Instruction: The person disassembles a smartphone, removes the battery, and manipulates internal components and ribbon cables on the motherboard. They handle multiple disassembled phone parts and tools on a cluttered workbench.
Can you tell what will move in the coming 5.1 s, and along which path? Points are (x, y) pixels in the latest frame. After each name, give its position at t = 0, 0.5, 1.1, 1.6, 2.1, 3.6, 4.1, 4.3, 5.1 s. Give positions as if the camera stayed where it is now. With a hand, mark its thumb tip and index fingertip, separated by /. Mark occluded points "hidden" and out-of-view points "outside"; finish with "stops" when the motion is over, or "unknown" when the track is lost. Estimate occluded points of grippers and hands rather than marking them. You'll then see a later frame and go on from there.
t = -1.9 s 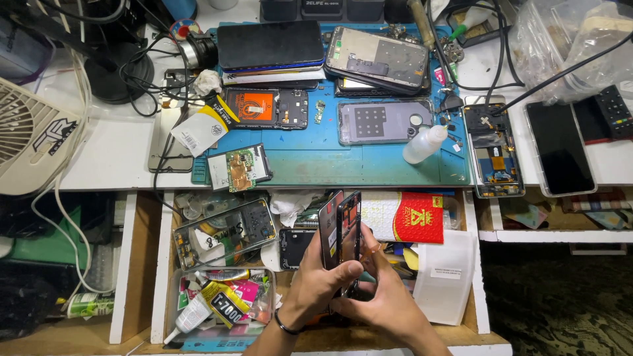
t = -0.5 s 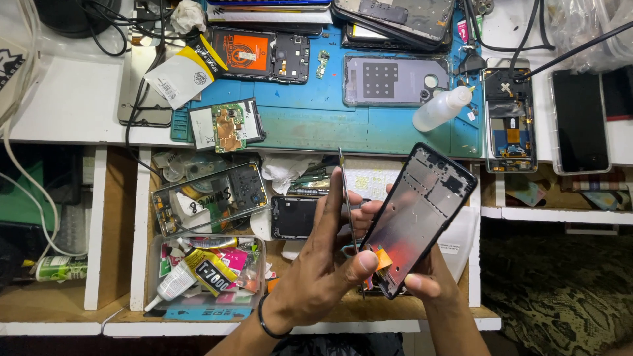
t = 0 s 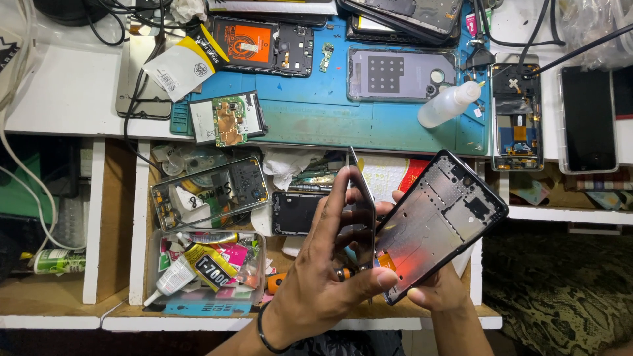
black phone midframe with circuit boards: (437, 223) (433, 226) (402, 225) (345, 234) (358, 234) (339, 201) (373, 201) (390, 182) (386, 204)
thin phone display panel: (364, 213) (370, 215) (364, 220) (307, 210) (343, 228) hidden hidden hidden hidden
left hand: (389, 277)/(346, 170) (396, 279)/(352, 171) (394, 276)/(348, 173) (352, 299)/(353, 220) (373, 305)/(345, 206) (328, 224)/(347, 216) (345, 203)/(362, 197) (330, 192)/(343, 168) (347, 221)/(348, 187)
right hand: (414, 291)/(398, 195) (407, 297)/(390, 202) (383, 295)/(372, 215) (345, 316)/(368, 216) (355, 306)/(361, 217) (362, 236)/(366, 192) (381, 218)/(366, 214) (396, 208)/(385, 201) (392, 221)/(374, 235)

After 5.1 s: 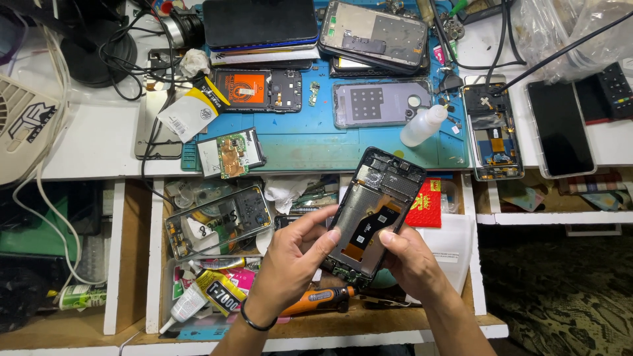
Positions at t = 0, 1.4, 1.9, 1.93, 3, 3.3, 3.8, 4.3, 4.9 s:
black phone midframe with circuit boards: (374, 217) (357, 239) (404, 201) (405, 200) (408, 212) (412, 212) (410, 213) (423, 215) (424, 221)
left hand: (337, 235)/(338, 204) (355, 233)/(334, 197) (332, 249)/(345, 238) (337, 254)/(348, 245) (350, 246)/(351, 250) (355, 253)/(352, 244) (357, 239)/(355, 229) (370, 259)/(363, 241) (369, 250)/(357, 245)
right hand: (381, 232)/(367, 247) (362, 246)/(346, 251) (405, 210)/(408, 233) (408, 208)/(408, 229) (410, 226)/(397, 236) (412, 227)/(397, 232) (411, 224)/(388, 222) (423, 225)/(394, 227) (417, 236)/(397, 257)

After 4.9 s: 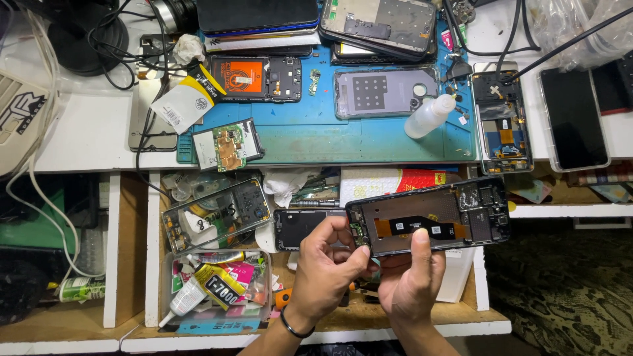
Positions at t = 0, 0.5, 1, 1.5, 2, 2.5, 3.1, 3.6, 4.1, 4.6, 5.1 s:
black phone midframe with circuit boards: (427, 218) (419, 227) (407, 236) (391, 235) (359, 229) (360, 282) (358, 297) (360, 297) stops
left hand: (370, 247)/(358, 241) (358, 239)/(358, 211) (373, 235)/(366, 232) (365, 228)/(355, 221) (336, 215)/(326, 196) (354, 257)/(363, 228) (354, 280)/(353, 242) (352, 276)/(352, 238) (353, 279)/(352, 242) (346, 261)/(350, 240) (352, 258)/(355, 251)
right hand: (420, 232)/(398, 254) (410, 240)/(388, 240) (399, 246)/(372, 242) (379, 248)/(359, 230) (333, 276)/(321, 253) (386, 242)/(347, 219) (357, 268)/(343, 231) (358, 258)/(345, 234) (358, 254)/(354, 261) (358, 254)/(351, 258) (358, 255)/(348, 256)

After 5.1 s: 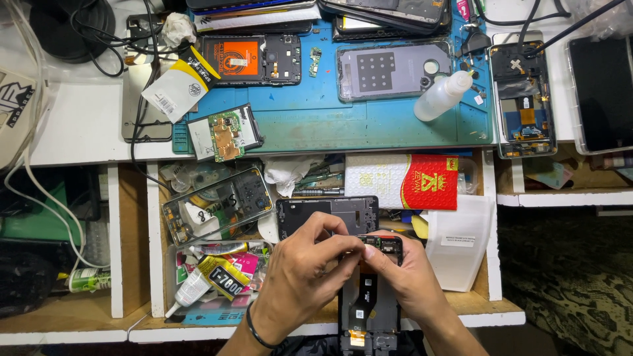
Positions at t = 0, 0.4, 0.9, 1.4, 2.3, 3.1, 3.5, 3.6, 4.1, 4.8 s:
black phone midframe with circuit boards: (370, 296) (372, 296) (372, 297) (370, 299) (366, 310) (359, 311) (361, 312) (361, 313) (375, 301) (369, 304)
left hand: (357, 253)/(361, 246) (341, 244)/(344, 241) (350, 255)/(352, 235) (345, 253)/(351, 239) (344, 264)/(351, 256) (343, 262)/(348, 258) (345, 265)/(350, 260) (346, 266)/(351, 260) (347, 272)/(343, 240) (354, 263)/(354, 250)
right hand: (364, 248)/(354, 248) (365, 248)/(355, 247) (366, 248)/(357, 246) (373, 245)/(350, 245) (374, 263)/(353, 258) (373, 269)/(348, 261) (369, 269)/(347, 264) (369, 270)/(347, 264) (390, 252)/(366, 247) (381, 263)/(359, 253)

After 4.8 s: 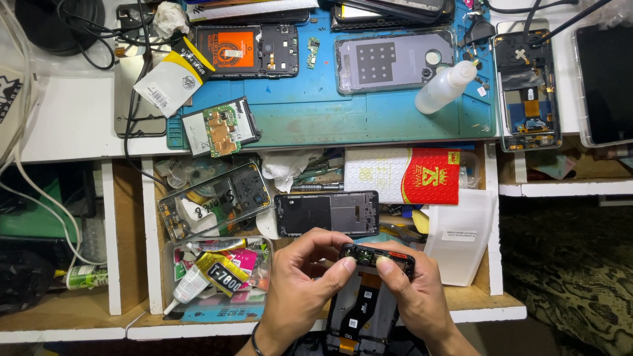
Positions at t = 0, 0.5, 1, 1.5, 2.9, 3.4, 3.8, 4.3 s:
black phone midframe with circuit boards: (368, 302) (369, 303) (371, 297) (371, 296) (370, 296) (372, 297) (376, 295) (377, 292)
left hand: (353, 260)/(353, 247) (355, 262)/(356, 247) (349, 264)/(350, 238) (346, 253)/(344, 239) (355, 253)/(348, 240) (356, 250)/(348, 239) (356, 253)/(349, 231) (361, 250)/(364, 231)
right hand: (380, 260)/(358, 250) (363, 266)/(357, 251) (370, 256)/(367, 246) (370, 256)/(366, 244) (368, 254)/(365, 244) (366, 257)/(366, 245) (369, 253)/(372, 243) (370, 249)/(374, 243)

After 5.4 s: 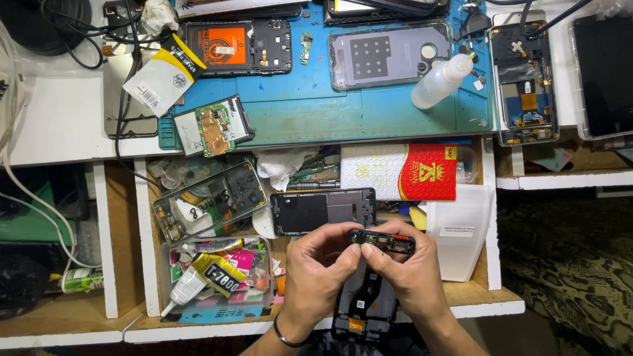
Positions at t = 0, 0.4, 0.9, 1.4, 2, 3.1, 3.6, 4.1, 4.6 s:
black phone midframe with circuit boards: (372, 288) (371, 287) (370, 288) (372, 291) (375, 296) (379, 296) (382, 294) stops
left hand: (359, 246)/(362, 229) (359, 245)/(362, 231) (355, 249)/(356, 221) (352, 241)/(354, 232) (355, 246)/(351, 237) (358, 249)/(360, 242) (358, 247)/(361, 240) (351, 237)/(361, 234) (350, 245)/(361, 225)
right hand: (363, 246)/(365, 237) (362, 246)/(365, 238) (360, 251)/(360, 229) (359, 252)/(360, 233) (367, 255)/(362, 240) (369, 251)/(367, 240) (368, 249)/(366, 239) (369, 245)/(369, 236) (376, 239)/(374, 230)

